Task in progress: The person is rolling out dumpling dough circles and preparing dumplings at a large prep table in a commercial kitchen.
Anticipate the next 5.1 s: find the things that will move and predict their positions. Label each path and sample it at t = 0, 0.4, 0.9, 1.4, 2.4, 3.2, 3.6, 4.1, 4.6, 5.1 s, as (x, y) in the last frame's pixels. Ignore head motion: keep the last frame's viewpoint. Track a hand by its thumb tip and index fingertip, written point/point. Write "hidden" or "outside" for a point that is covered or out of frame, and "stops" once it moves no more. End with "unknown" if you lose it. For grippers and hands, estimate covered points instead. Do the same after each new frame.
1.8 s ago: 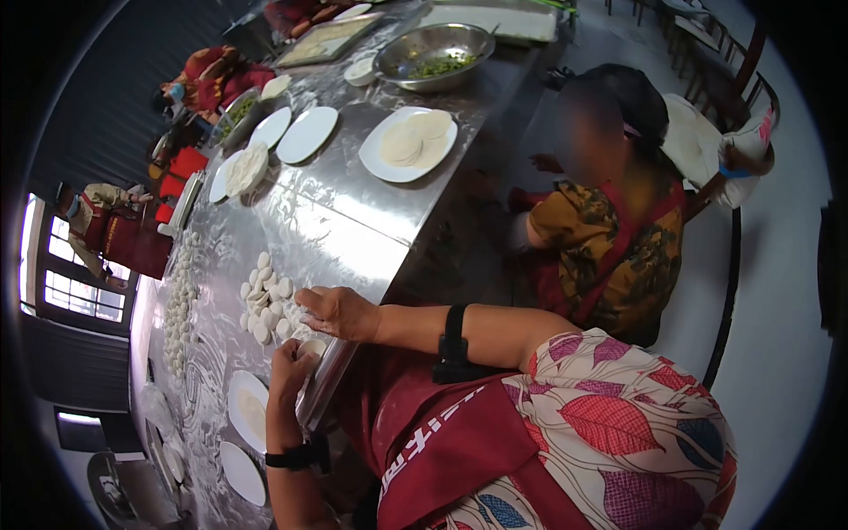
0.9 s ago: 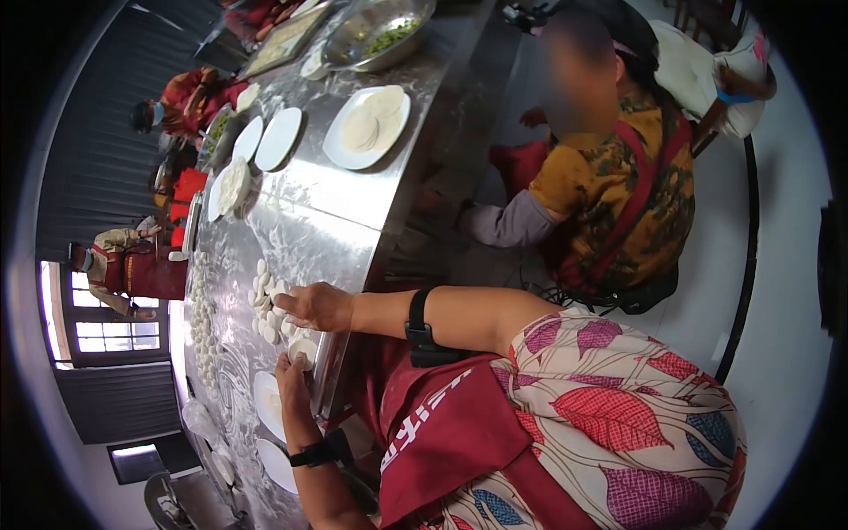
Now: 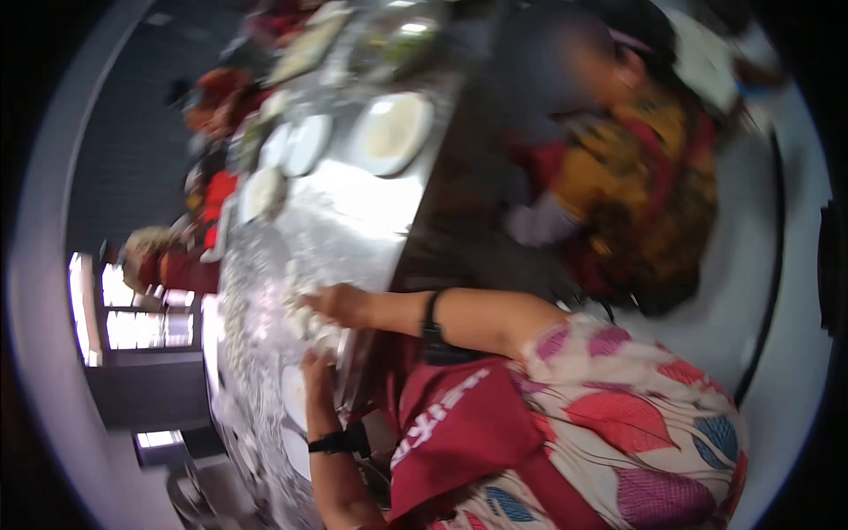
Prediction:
metal dough roller with handle: (350, 368) (333, 370) (338, 370) (336, 372) (341, 368) (335, 361) (331, 359) (329, 359) (343, 372) (334, 356)
round dough wrapper: (326, 350) (336, 345) (332, 353) (334, 351) (346, 345) (334, 346) (328, 341) (329, 340) (327, 330) (328, 332)
left hand: (328, 349)/(328, 345) (333, 351)/(332, 346) (324, 356)/(324, 351) (326, 354)/(325, 349) (331, 348)/(332, 341) (328, 347)/(328, 347) (323, 344)/(325, 343) (325, 343)/(325, 341) (317, 333)/(316, 332) (322, 334)/(323, 334)
right hand: (322, 313)/(305, 300) (315, 320)/(300, 305) (311, 314)/(299, 306) (310, 315)/(300, 308) (323, 312)/(309, 297) (304, 305)/(294, 296) (297, 306)/(287, 296) (298, 308)/(290, 297) (332, 324)/(321, 310) (298, 305)/(288, 295)

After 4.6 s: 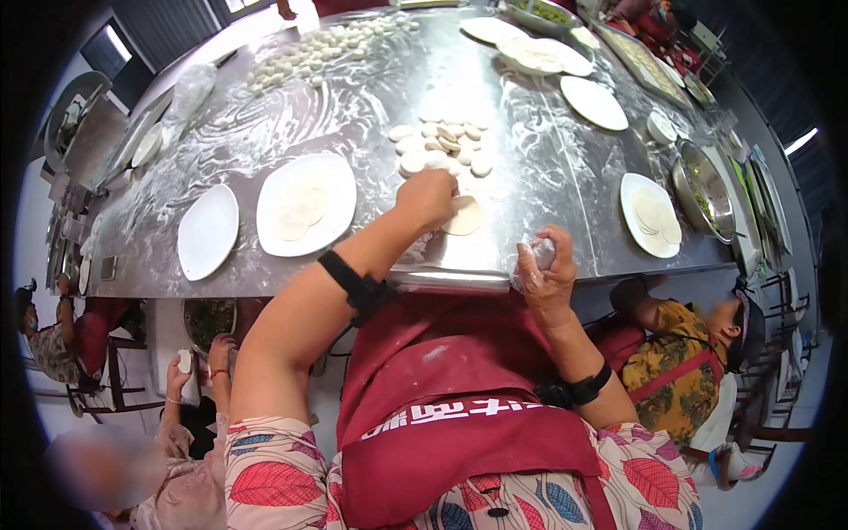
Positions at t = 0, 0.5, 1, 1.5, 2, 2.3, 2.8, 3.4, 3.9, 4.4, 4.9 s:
metal dough roller with handle: (450, 281) (440, 243) (436, 234) (435, 231) (448, 269) (427, 276) (438, 272) (436, 276) (456, 272) (451, 275) (438, 274)
round dough wrapper: (461, 215) (455, 214) (448, 213) (446, 238) (452, 232) (366, 196) (329, 193) stops
round dough wrapper: hidden hidden hidden hidden hidden hidden (437, 189) (437, 189) (440, 194) (432, 183) (402, 189)
left hand: (454, 203)/(449, 199) (454, 211)/(447, 207) (446, 210)/(439, 205) (439, 210)/(436, 207) (453, 228)/(440, 219) (368, 189)/(357, 182) (371, 241)/(366, 233) (384, 233)/(382, 225) (452, 192)/(426, 177) (449, 182)/(446, 177) (419, 198)/(418, 184)
right hand: (519, 249)/(539, 233) (497, 174)/(512, 159) (485, 162)/(499, 147) (489, 162)/(507, 148) (519, 215)/(534, 202) (517, 223)/(533, 210) (521, 215)/(538, 200) (518, 224)/(535, 211) stops

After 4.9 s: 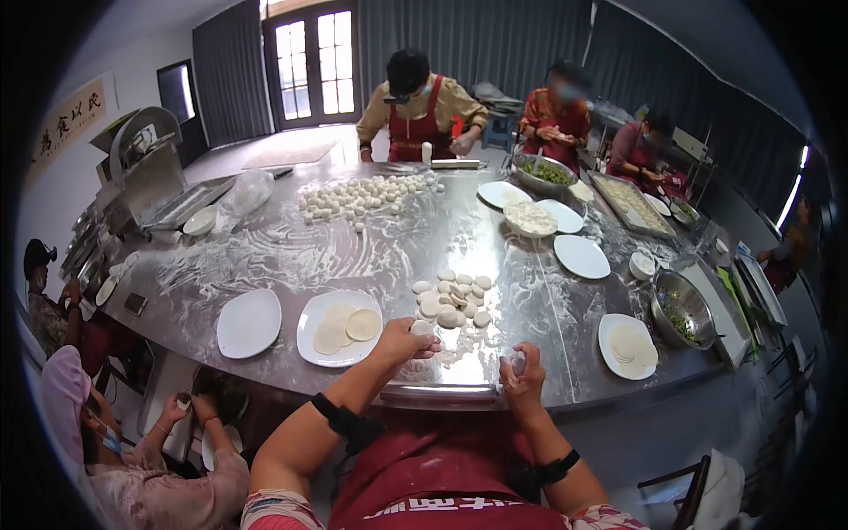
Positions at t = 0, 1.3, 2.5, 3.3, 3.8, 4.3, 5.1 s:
round dough wrapper: (421, 330) (441, 370) (454, 366) (456, 363) (455, 370) (458, 369) (460, 366)
left hand: (434, 338)/(434, 328) (440, 360)/(438, 356) (448, 360)/(449, 354) (454, 359)/(449, 355) stops
right hand: (503, 361)/(517, 350) (505, 362)/(517, 350) (497, 333)/(508, 320) (496, 330)/(507, 318) (503, 360)/(517, 349) (504, 366)/(518, 352) (503, 341)/(514, 326)

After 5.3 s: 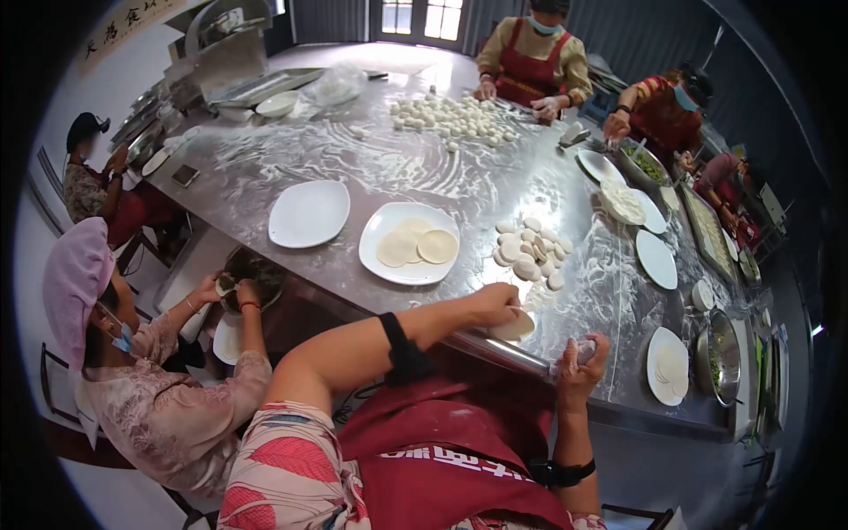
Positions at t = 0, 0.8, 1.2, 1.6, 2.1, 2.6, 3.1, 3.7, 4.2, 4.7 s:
metal dough roller with handle: (498, 352) (498, 348) (499, 350) (498, 351) (502, 352) (503, 351) (502, 343) (513, 333) (513, 335) (506, 340)
round dough wrapper: (511, 323) (407, 234) stops
round dough wrapper: (506, 227) (514, 234) (516, 234) (507, 267) (499, 305) (510, 317) (511, 324) (517, 321) (513, 324) (513, 327)
left hand: (514, 318)/(512, 311) (518, 250)/(519, 245) (522, 235)/(516, 226) (516, 271)/(515, 268) (506, 309)/(511, 302) (512, 319)/(514, 309) (514, 321)/(515, 315) stops
right hand: (572, 342)/(588, 336) (572, 337)/(589, 331) (569, 337)/(588, 330) (571, 339)/(589, 332) (570, 340)/(588, 333) (571, 337)/(588, 331) (573, 325)/(589, 317) (572, 308)/(588, 299) (573, 311)/(590, 303) (573, 321)/(589, 314)

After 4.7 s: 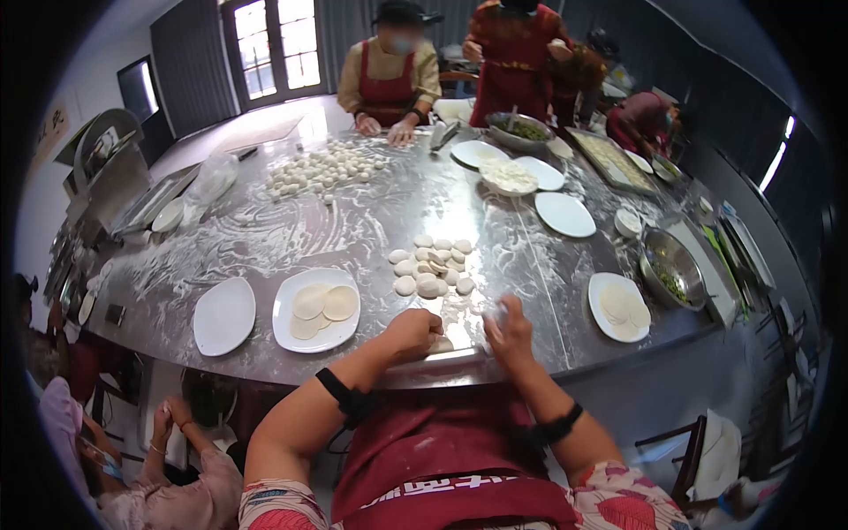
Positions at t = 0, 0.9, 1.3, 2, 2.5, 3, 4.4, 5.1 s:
round dough wrapper: (439, 346) (437, 342) (438, 330) (441, 343) (436, 341) (432, 340) (338, 305) (338, 305)
left hand: (438, 339)/(435, 334) (431, 336)/(429, 333) (435, 331)/(432, 328) (426, 335)/(429, 332) (427, 335)/(426, 334) (425, 338)/(426, 333) (213, 475)/(215, 470) (301, 473)/(306, 463)
right hand: (488, 318)/(500, 305) (485, 321)/(496, 304) (477, 292)/(488, 279) (490, 327)/(501, 314) (489, 326)/(501, 312) (483, 305)/(495, 293) (499, 317)/(507, 305) (492, 325)/(501, 311)

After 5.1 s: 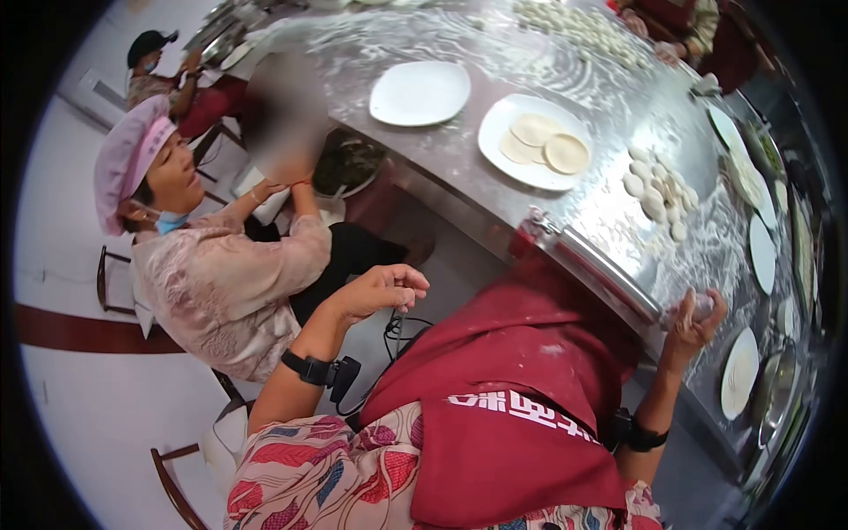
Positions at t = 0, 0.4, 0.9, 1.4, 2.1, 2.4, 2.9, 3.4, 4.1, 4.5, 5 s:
metal dough roller with handle: (607, 272) (605, 276) (605, 277) (621, 288) (610, 282) (613, 282) (613, 283) (615, 285) (613, 284) (618, 290) (627, 281)
small dough piece: hidden hidden hidden hidden hidden hidden hidden (648, 224) (631, 232) (621, 254) (637, 267)
left hand: (413, 295)/(423, 286) (428, 292)/(442, 280) (502, 302)/(513, 297) (633, 266)/(642, 255) (636, 206)/(630, 203) (630, 202)/(629, 194) (637, 198)/(636, 186) (651, 230)/(651, 235) (636, 230)/(638, 234) (627, 247)/(626, 239) (639, 273)/(641, 265)

